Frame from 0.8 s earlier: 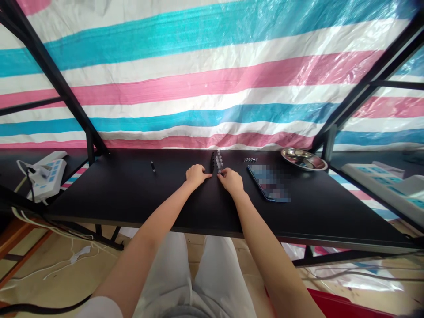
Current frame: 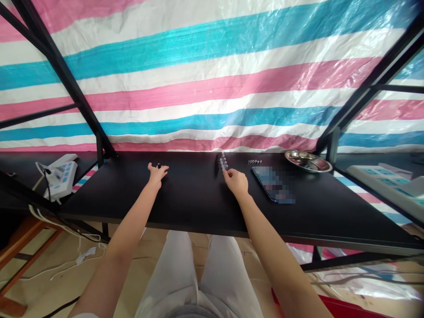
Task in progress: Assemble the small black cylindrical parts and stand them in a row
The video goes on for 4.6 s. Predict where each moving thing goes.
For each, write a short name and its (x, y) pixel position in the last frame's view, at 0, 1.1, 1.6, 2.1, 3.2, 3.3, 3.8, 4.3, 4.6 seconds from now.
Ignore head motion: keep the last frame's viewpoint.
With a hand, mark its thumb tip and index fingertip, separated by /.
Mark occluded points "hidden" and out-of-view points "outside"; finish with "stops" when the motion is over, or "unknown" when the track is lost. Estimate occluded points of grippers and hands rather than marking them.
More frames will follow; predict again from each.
small black cylindrical cap: (159, 165) (178, 185) (179, 184) (198, 183) (216, 175) (216, 175) (218, 174) (201, 168) (188, 165)
small clear plastic insert: hidden (196, 178) (204, 174) (203, 185) (223, 176) (223, 177) (224, 177) (220, 175) (199, 168)
left hand: (168, 167)/(150, 162) (175, 179)/(178, 178) (184, 181)/(181, 182) (204, 188)/(201, 184) (219, 178)/(215, 177) (219, 179)/(214, 175) (216, 178)/(219, 169) (202, 170)/(202, 168) (185, 167)/(185, 166)
right hand: (224, 171)/(225, 178) (203, 181)/(198, 176) (210, 182)/(207, 178) (204, 193)/(204, 192) (224, 177)/(225, 178) (224, 177)/(225, 178) (224, 177)/(225, 177) (220, 179)/(221, 179) (200, 174)/(200, 174)

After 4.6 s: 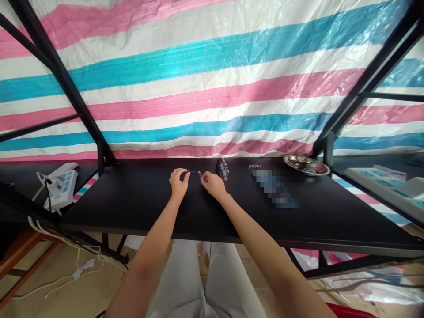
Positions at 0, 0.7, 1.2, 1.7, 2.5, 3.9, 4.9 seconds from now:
small black cylindrical cap: (191, 172) (197, 178) (195, 176) (190, 175) (169, 173) stops
small clear plastic insert: (201, 175) (201, 181) (199, 180) (197, 180) hidden (170, 178) (170, 178)
small clear plastic insert: hidden hidden hidden hidden (226, 179) (225, 178) (210, 180)
left hand: (187, 174)/(187, 173) (196, 178)/(196, 177) (198, 180)/(197, 181) (194, 179)/(193, 181) (171, 179)/(170, 179) (210, 179)/(210, 178) (205, 180)/(208, 171)
right hand: (202, 180)/(203, 180) (202, 183)/(203, 184) (200, 182)/(200, 184) (199, 185)/(197, 180) (203, 182)/(201, 180) (225, 180)/(225, 180) (211, 182)/(211, 183)

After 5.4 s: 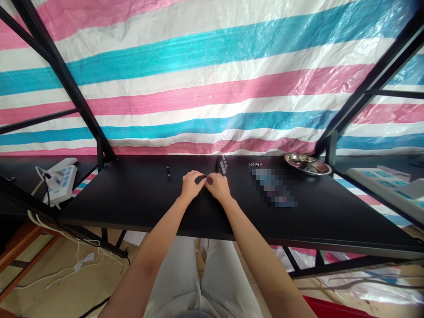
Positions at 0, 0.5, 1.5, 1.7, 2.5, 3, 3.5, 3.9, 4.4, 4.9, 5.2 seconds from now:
small black cylindrical cap: (204, 176) (198, 175) (173, 169) stops
small black cylindrical cap: hidden hidden hidden hidden (218, 167) (217, 168) (212, 168) (212, 168) (214, 169) (209, 170) (201, 172)
small clear plastic insert: (207, 178) (201, 181) hidden hidden (175, 174) stops
small clear plastic insert: hidden hidden (225, 171) (225, 171) (225, 173) (224, 172) (221, 171) (217, 171) (216, 173) (212, 174) (205, 176)
left hand: (204, 179)/(204, 177) (201, 181)/(200, 182) (175, 174)/(174, 174) (176, 175)/(174, 175) (215, 182)/(218, 168) (216, 174)/(216, 172) (211, 170)/(211, 169) (211, 169)/(211, 167) (212, 171)/(215, 167) (210, 171)/(209, 166) (206, 176)/(204, 177)
right hand: (206, 180)/(207, 182) (203, 184)/(201, 184) (199, 186)/(197, 185) (199, 185)/(197, 185) (226, 177)/(227, 175) (224, 173)/(225, 172) (223, 173)/(223, 174) (219, 173)/(218, 175) (217, 174)/(217, 176) (211, 175)/(213, 177) (206, 178)/(207, 181)

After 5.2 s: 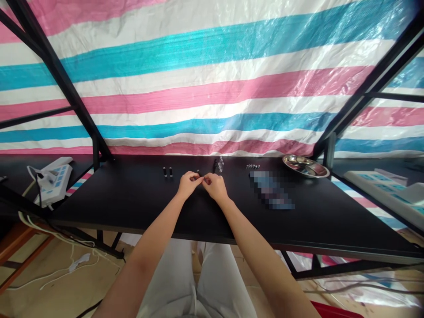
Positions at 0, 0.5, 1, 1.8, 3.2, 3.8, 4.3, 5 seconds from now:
small black cylindrical cap: (198, 173) (184, 173) (176, 172) stops
small black cylindrical cap: hidden hidden hidden (215, 167) (208, 171) (197, 175) (201, 174) (201, 178)
small clear plastic insert: (202, 178) hidden hidden (177, 176) stops
small clear plastic insert: hidden (220, 170) (220, 170) (221, 172) (218, 171) (204, 175) (205, 177) (204, 179)
left hand: (203, 178)/(201, 178) (187, 177)/(186, 177) (178, 175)/(177, 176) (200, 181)/(198, 183) (208, 173)/(208, 171) (195, 177)/(197, 175) (201, 179)/(202, 171) (201, 182)/(201, 180)
right hand: (203, 180)/(204, 183) (197, 185)/(195, 181) (199, 184)/(196, 184) (223, 176)/(223, 175) (219, 173)/(219, 173) (208, 179)/(208, 181) stops

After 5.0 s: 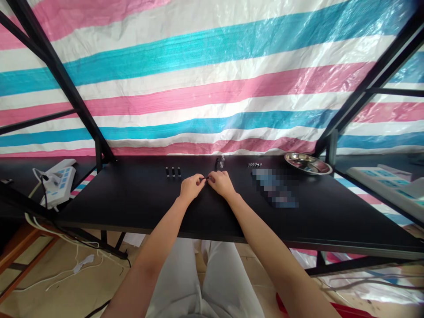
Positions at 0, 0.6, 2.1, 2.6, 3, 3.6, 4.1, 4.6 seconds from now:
small black cylindrical cap: (203, 178) (203, 179) (186, 170) stops
small black cylindrical cap: hidden hidden (216, 163) (216, 163) (218, 162) (215, 165) (207, 166) (199, 171)
small clear plastic insert: (207, 178) (206, 179) (187, 174) stops
small clear plastic insert: hidden hidden (220, 165) (221, 164) (222, 164) (220, 165) (213, 167) (210, 168)
left hand: (204, 181)/(204, 179) (203, 180)/(203, 179) (206, 183)/(203, 171) (220, 175)/(216, 163) (218, 170)/(217, 161) (214, 169)/(215, 167) (206, 168)/(207, 166) (199, 172)/(198, 171)
right hand: (210, 179)/(209, 179) (207, 180)/(207, 180) (216, 174)/(215, 174) (221, 168)/(224, 167) (221, 167)/(223, 167) (221, 167)/(222, 166) (217, 168)/(216, 167) (215, 171)/(213, 172)

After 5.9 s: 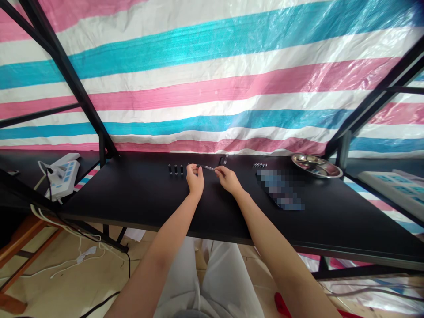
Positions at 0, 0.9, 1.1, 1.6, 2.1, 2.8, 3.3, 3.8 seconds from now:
small black cylindrical cap: (198, 167) (206, 164) (208, 165) (212, 164) (213, 165) (213, 167) (205, 167) (195, 167)
small clear plastic insert: (210, 169) (214, 166) (216, 167) (216, 167) (217, 168) (216, 169) (205, 173) (194, 171)
left hand: (200, 168)/(197, 167) (203, 169)/(202, 162) (205, 170)/(207, 164) (209, 174)/(211, 160) (208, 174)/(212, 162) (204, 173)/(211, 165) (187, 174)/(188, 170) (188, 175)/(190, 170)
right hand: (217, 172)/(213, 171) (219, 170)/(217, 169) (219, 170)/(216, 169) (217, 170)/(215, 166) (218, 169)/(215, 165) (216, 172)/(215, 169) (203, 172)/(206, 171) (194, 173)/(195, 173)

